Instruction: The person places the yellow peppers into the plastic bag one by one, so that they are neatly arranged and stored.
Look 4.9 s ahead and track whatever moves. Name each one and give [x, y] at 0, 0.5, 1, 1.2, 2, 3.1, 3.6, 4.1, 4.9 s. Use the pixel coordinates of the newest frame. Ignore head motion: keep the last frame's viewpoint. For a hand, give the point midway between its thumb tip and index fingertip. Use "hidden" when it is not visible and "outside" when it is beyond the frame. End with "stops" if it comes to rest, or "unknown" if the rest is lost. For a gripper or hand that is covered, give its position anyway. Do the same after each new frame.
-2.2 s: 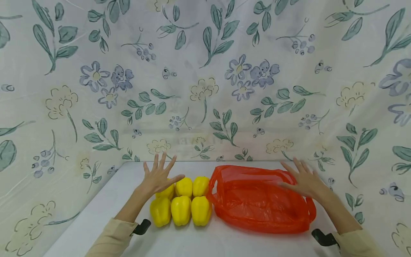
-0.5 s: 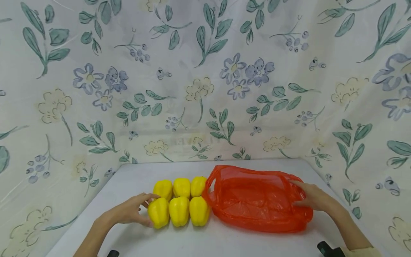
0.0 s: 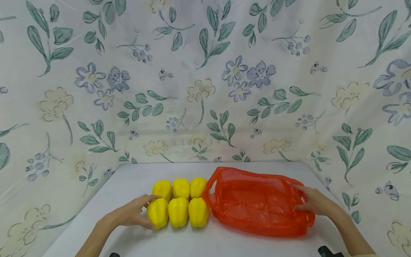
yellow bell pepper: [158, 213] [158, 213] [157, 209] [156, 203] [198, 188] [253, 190] [259, 189] [270, 193] [277, 192]
left hand: [154, 212] [155, 211] [153, 207] [154, 202] [195, 188] [250, 190] [256, 190] [267, 192] [274, 192]

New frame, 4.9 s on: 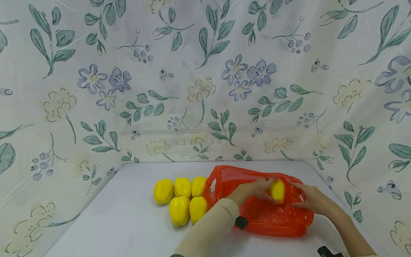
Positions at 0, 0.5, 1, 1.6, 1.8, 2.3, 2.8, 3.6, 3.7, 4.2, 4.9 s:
yellow bell pepper: [179, 211] [179, 211] [179, 211] [179, 211] [179, 211] [179, 211] [179, 211] [177, 212] [177, 212] [175, 209] [183, 193]
left hand: [275, 191] [273, 192] [236, 192] [182, 192] [173, 196] [166, 207] [167, 212] [172, 210] [172, 211] [168, 207] [179, 193]

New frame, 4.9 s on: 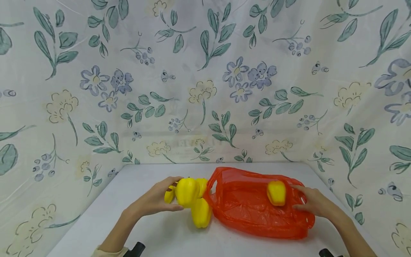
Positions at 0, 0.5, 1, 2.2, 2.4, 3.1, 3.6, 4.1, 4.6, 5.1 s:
yellow bell pepper: [187, 193] [212, 188] [236, 187] [255, 191] stops
left hand: [180, 194] [204, 189] [229, 188] [249, 190] [249, 189] [249, 188] [250, 188] [248, 188] [210, 178] [184, 185]

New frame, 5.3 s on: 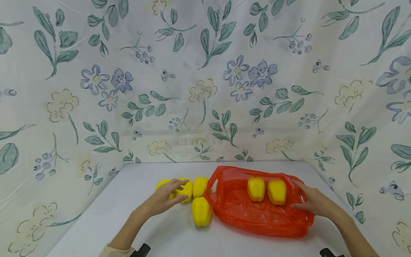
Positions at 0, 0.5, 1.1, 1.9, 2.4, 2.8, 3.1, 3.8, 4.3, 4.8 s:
yellow bell pepper: [202, 212] [202, 212] [202, 212] [203, 210] [203, 210] [201, 210] [197, 203] [191, 180] [211, 169] [230, 172]
left hand: [184, 190] [187, 200] [192, 207] [195, 210] [196, 209] [194, 210] [188, 203] [184, 181] [203, 171] [222, 172]

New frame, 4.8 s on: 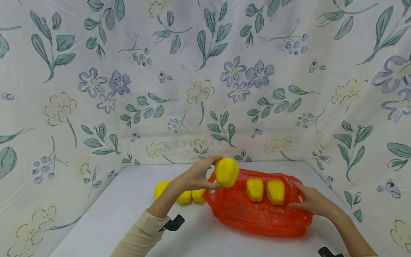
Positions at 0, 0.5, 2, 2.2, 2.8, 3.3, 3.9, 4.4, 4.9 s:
yellow bell pepper: [227, 173] [235, 180] [236, 187] stops
left hand: [220, 173] [228, 180] [231, 185] [231, 186] [231, 186] [229, 186] [191, 181] [163, 185] [160, 191]

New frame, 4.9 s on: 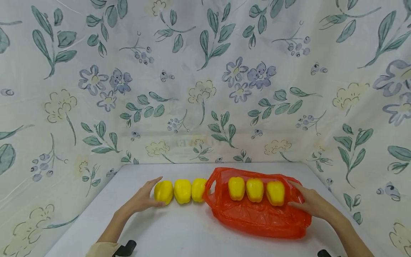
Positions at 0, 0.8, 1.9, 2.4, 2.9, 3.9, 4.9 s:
yellow bell pepper: [164, 193] [165, 191] [165, 179] [180, 175] [201, 176] [228, 183] [259, 201]
left hand: [159, 191] [162, 190] [161, 180] [176, 175] [197, 177] [224, 183] [256, 201]

